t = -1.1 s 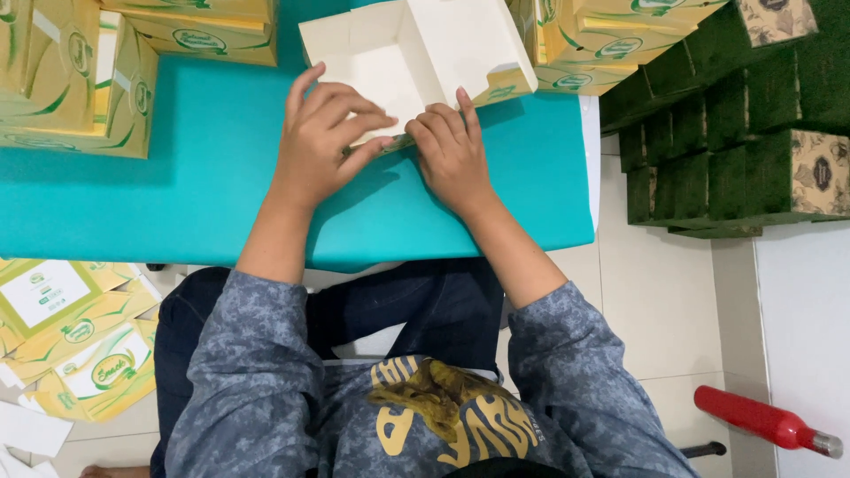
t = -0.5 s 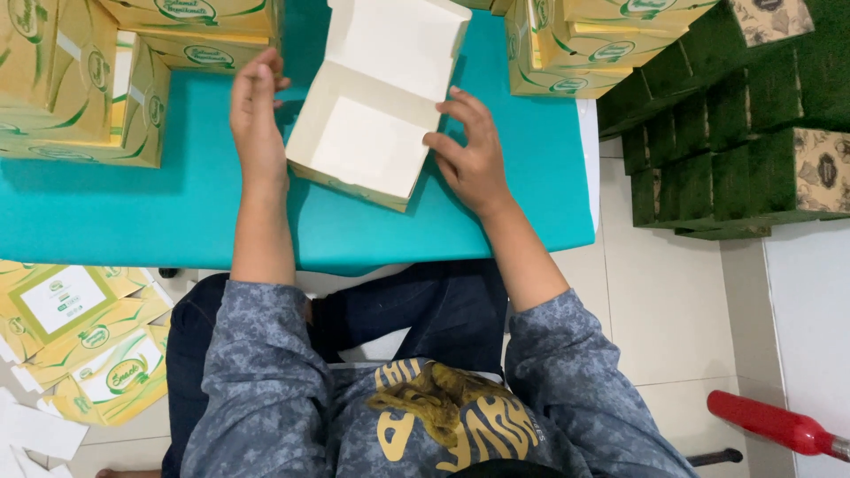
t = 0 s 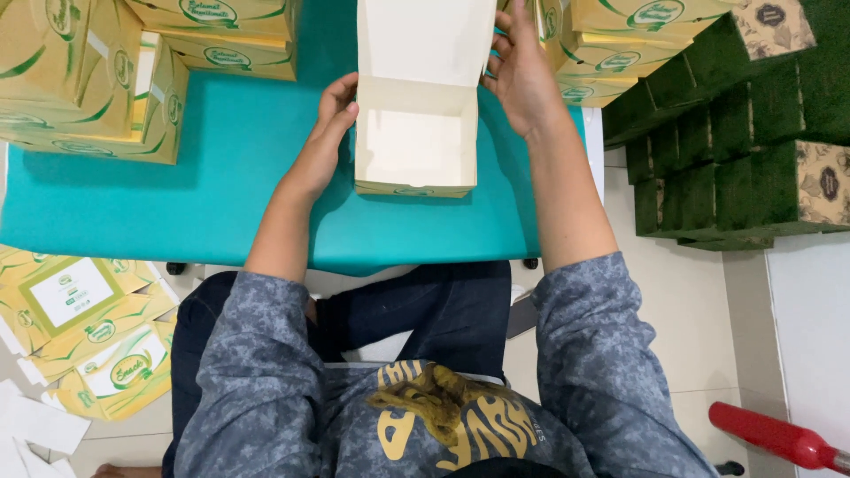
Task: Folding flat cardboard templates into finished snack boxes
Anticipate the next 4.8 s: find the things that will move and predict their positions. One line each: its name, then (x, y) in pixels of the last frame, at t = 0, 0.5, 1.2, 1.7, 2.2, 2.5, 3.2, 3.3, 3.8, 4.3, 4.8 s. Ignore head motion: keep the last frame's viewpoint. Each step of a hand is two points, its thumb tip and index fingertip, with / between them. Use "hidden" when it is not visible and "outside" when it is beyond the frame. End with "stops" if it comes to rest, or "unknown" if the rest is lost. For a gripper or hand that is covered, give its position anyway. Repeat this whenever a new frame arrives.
yellow and white cardboard snack box: (417, 113) (405, 128) (406, 137) (406, 137) (405, 139) (412, 119) (413, 94) (415, 88) (416, 85) stops
left hand: (351, 108)/(355, 77) (344, 112)/(339, 70) (336, 117)/(342, 71) (334, 116)/(341, 75) (349, 122)/(345, 75) (347, 112)/(341, 72) (365, 123)/(368, 97) (368, 122)/(371, 102) (362, 115)/(361, 104) (360, 118)/(357, 115) (366, 125)/(361, 110)
right hand: (520, 19)/(479, 13) (467, 130)/(469, 70) (462, 155)/(464, 88) (463, 157)/(464, 88) (459, 150)/(465, 88) (458, 126)/(469, 73) (467, 130)/(469, 108) (467, 128)/(467, 108) (467, 127)/(465, 115) (466, 132)/(465, 116) (462, 134)/(464, 117)

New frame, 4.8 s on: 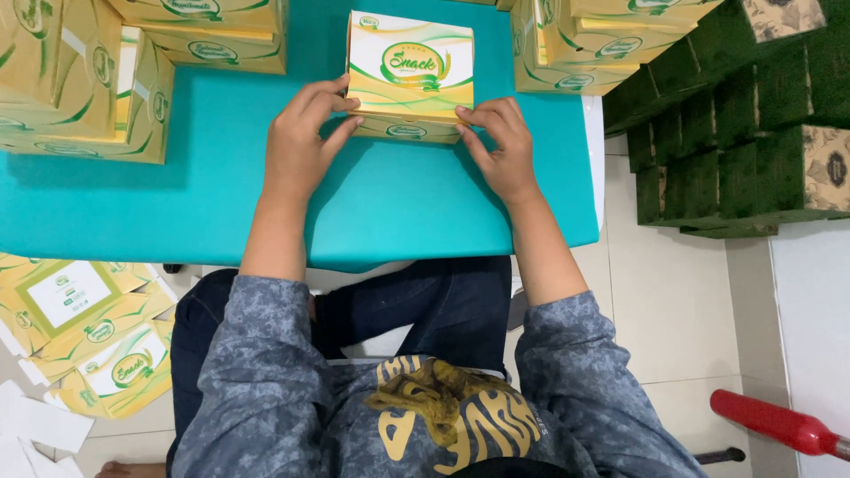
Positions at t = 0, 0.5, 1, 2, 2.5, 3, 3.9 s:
yellow and white cardboard snack box: (410, 76) (415, 77) (415, 78) (409, 80) (407, 63) (315, 124) (179, 113)
left hand: (358, 122)/(352, 106) (358, 108)/(348, 93) (358, 112)/(354, 96) (352, 111)/(342, 66) (390, 118)/(361, 70) (291, 174)/(233, 137) (179, 259)/(125, 235)
right hand: (458, 129)/(459, 112) (455, 130)/(461, 117) (456, 129)/(460, 118) (447, 130)/(448, 115) (442, 130)/(446, 92) (382, 186)/(366, 160) (262, 193)/(230, 149)

